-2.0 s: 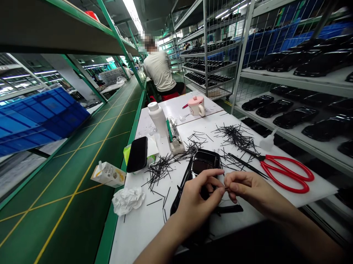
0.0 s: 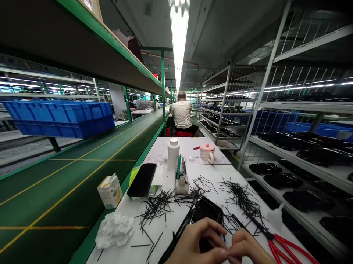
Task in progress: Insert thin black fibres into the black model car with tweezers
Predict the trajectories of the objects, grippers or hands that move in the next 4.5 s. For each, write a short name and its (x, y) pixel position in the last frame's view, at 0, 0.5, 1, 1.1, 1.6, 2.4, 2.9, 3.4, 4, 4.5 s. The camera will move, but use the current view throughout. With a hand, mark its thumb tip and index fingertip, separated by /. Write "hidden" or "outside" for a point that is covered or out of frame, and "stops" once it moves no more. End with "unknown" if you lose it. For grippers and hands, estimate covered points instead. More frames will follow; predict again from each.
thin black fibre: hidden hidden (229, 249) (229, 249) (233, 250) (220, 240) (221, 252) (213, 258) outside outside
left hand: (232, 258)/(225, 236) (228, 252)/(223, 232) (214, 248)/(225, 242) (213, 245)/(223, 235) (216, 248)/(226, 233) (217, 243)/(223, 228) (214, 244)/(221, 228) (204, 221)/(210, 210) (207, 222)/(212, 212) (211, 233)/(219, 224)

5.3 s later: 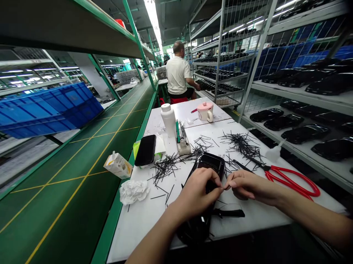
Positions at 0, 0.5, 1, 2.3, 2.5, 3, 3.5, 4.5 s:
red-handled scissors: (281, 176) (273, 176) (294, 178) (263, 203) (263, 203) (271, 172) stops
small translucent glue bottle: (274, 154) (274, 154) (274, 154) (274, 154) (274, 154) (274, 154) (274, 150) (237, 183)
thin black fibre: (224, 188) (219, 184) (216, 179) (217, 179) (218, 179) (217, 180) (214, 177) (213, 178)
left hand: (221, 190)/(218, 188) (213, 182)/(212, 184) (211, 178)/(208, 180) (214, 179)/(209, 181) (214, 178)/(209, 181) (213, 179)/(209, 181) (210, 177)/(207, 179) (210, 177)/(208, 179)
right hand: (227, 184)/(225, 191) (273, 174)/(265, 167) (295, 188)/(289, 167) (260, 208)/(251, 194) (263, 210)/(253, 196) (273, 174)/(267, 166) (268, 151)/(268, 142) (222, 180)/(225, 187)

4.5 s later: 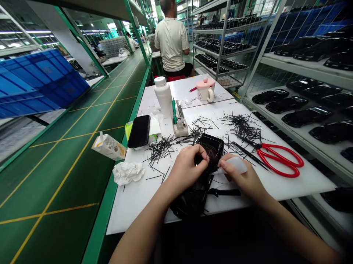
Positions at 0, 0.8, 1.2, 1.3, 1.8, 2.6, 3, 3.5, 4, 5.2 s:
small translucent glue bottle: (235, 166) (236, 166) (237, 167) (238, 167) (306, 144) (282, 131) (279, 136) stops
black tweezers: (250, 155) (250, 155) (250, 155) (250, 155) (250, 155) (250, 155) (247, 153) (271, 160) (263, 156) (245, 166)
thin black fibre: (210, 161) (210, 161) (210, 161) (210, 161) (210, 160) (216, 165) (217, 166) (220, 166) (220, 165) (214, 178)
left hand: (206, 159)/(205, 161) (206, 159)/(206, 162) (206, 159)/(205, 161) (206, 159)/(205, 161) (206, 160)/(206, 162) (212, 163)/(211, 167) (212, 164)/(212, 168) (215, 164)/(215, 168) (215, 164)/(215, 169) (205, 151)/(200, 153)
right hand: (220, 162)/(221, 169) (220, 162)/(221, 170) (221, 162)/(222, 170) (221, 162)/(222, 170) (283, 137)/(280, 130) (273, 133)/(280, 126) (255, 158)/(248, 155) (237, 163)/(241, 161) (236, 160)/(239, 161) (225, 173)/(229, 178)

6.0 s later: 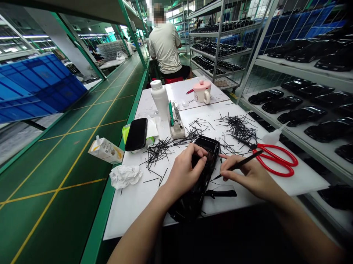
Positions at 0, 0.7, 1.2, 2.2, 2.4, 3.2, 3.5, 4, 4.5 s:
black tweezers: (239, 164) (252, 159) (250, 177) (285, 178) (277, 177) (270, 175) (253, 175) (239, 171) (239, 171)
thin black fibre: (211, 180) (216, 170) (209, 169) (216, 171) (217, 172) (218, 173) (213, 182) (211, 176) (211, 175)
left hand: (204, 158)/(201, 160) (210, 172)/(212, 175) (202, 173)/(201, 173) (211, 174)/(208, 176) (210, 173)/(208, 176) (211, 174)/(207, 178) (197, 161)/(198, 165) (199, 161)/(203, 162) (199, 163)/(205, 163)
right hand: (222, 172)/(226, 175) (229, 164)/(231, 165) (222, 172)/(227, 174) (241, 175)/(247, 174) (236, 177)/(242, 175) (232, 176)/(236, 175) (226, 180)/(229, 184) (218, 175)/(220, 178) (217, 176)/(218, 178)

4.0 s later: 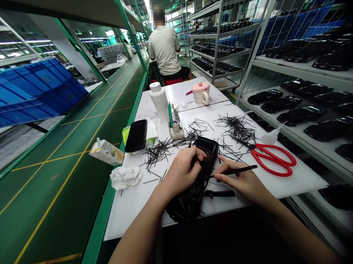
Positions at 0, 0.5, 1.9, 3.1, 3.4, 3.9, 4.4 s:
black tweezers: (234, 171) (234, 171) (235, 172) (228, 167) (231, 171) (227, 170) (224, 168)

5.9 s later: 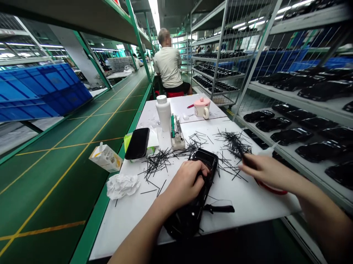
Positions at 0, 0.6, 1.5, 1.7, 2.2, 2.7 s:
black tweezers: (245, 160) (229, 172) stops
left hand: (199, 179)/(205, 179) (202, 187)/(207, 182) (211, 182)/(215, 171) (209, 178)/(213, 169) (209, 179)/(213, 171) (204, 172)/(208, 165)
right hand: (239, 166)/(248, 173) (166, 133)/(171, 135) (241, 143)/(245, 151) (239, 160)/(244, 169) (225, 173)/(227, 181) (225, 173)/(228, 181)

